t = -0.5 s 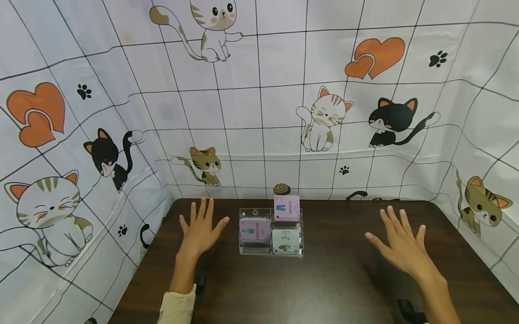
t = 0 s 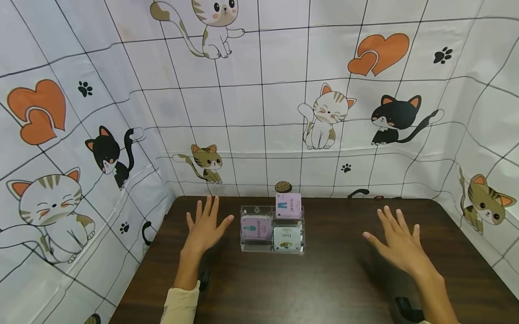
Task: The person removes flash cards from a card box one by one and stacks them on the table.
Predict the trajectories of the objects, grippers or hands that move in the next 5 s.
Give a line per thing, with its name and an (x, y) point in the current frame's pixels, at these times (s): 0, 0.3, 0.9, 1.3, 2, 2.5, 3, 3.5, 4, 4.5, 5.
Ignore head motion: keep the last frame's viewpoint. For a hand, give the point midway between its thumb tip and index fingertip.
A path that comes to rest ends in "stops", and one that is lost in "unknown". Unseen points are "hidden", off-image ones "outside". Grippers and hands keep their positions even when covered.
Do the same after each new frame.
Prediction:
left hand: (227, 205) (230, 205) (235, 205) (238, 203) (241, 202) (245, 204) (248, 206) stops
right hand: (373, 220) (368, 219) (354, 218) (343, 218) (324, 224) (315, 225) (308, 226) (302, 230) (297, 231) (295, 231) (296, 235)

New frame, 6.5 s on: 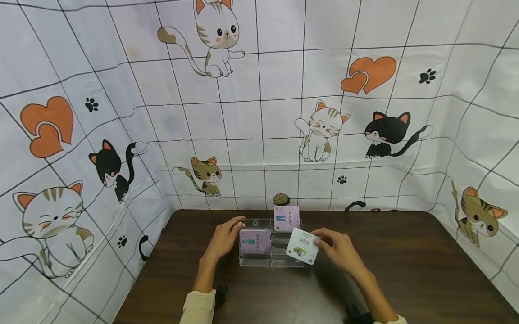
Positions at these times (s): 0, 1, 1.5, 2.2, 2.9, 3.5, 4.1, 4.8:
light blue fish flash card: (302, 246) (324, 247) (337, 250) (345, 252) (348, 259) (347, 263) (345, 267) (341, 268)
right hand: (315, 238) (335, 238) (348, 243) (356, 244) (357, 249) (357, 255) (356, 253) (347, 241)

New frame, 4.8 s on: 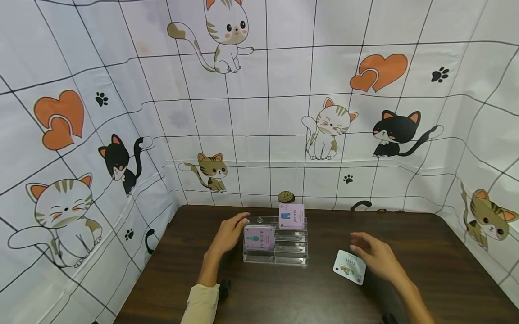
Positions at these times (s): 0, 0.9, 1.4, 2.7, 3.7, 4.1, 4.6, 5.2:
pink jeans flash card: (292, 216) (292, 216) (292, 216) (291, 217) (295, 213) (299, 209) (304, 213) (319, 219)
right hand: (352, 241) (335, 228) (323, 223) (307, 212) (308, 209) (313, 207) (317, 209) (332, 214)

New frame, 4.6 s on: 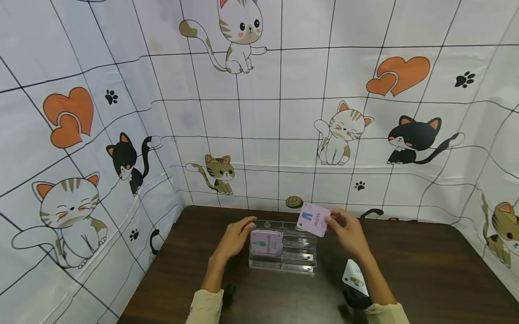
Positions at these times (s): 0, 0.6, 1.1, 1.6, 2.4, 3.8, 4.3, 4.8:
pink jeans flash card: (314, 219) (330, 226) (342, 231) (355, 243) (372, 262) (366, 273) (364, 276) (363, 279)
right hand: (328, 215) (343, 221) (355, 228) (368, 239) (385, 256) (377, 266) stops

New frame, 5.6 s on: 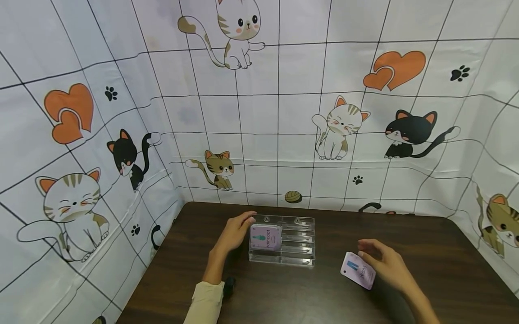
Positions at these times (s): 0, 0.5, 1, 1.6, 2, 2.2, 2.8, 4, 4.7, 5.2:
right hand: (360, 248) (346, 242) (336, 237) (330, 233) (325, 232) (322, 232) (312, 229) (301, 228) (286, 229) (279, 230)

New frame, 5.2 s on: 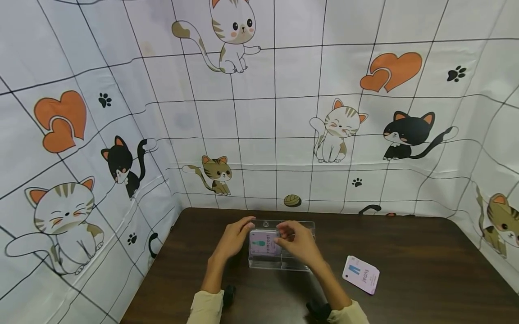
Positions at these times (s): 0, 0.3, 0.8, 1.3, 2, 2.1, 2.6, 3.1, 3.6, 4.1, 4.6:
pink raincoat flash card: (265, 242) (265, 242) (264, 239) (269, 233) (270, 237) (271, 238) (276, 237) (297, 237) (311, 238) (320, 239) (332, 242)
right hand: (278, 235) (275, 236) (276, 233) (280, 228) (282, 229) (283, 230) (287, 229) (309, 229) (323, 230) (332, 231) (345, 235)

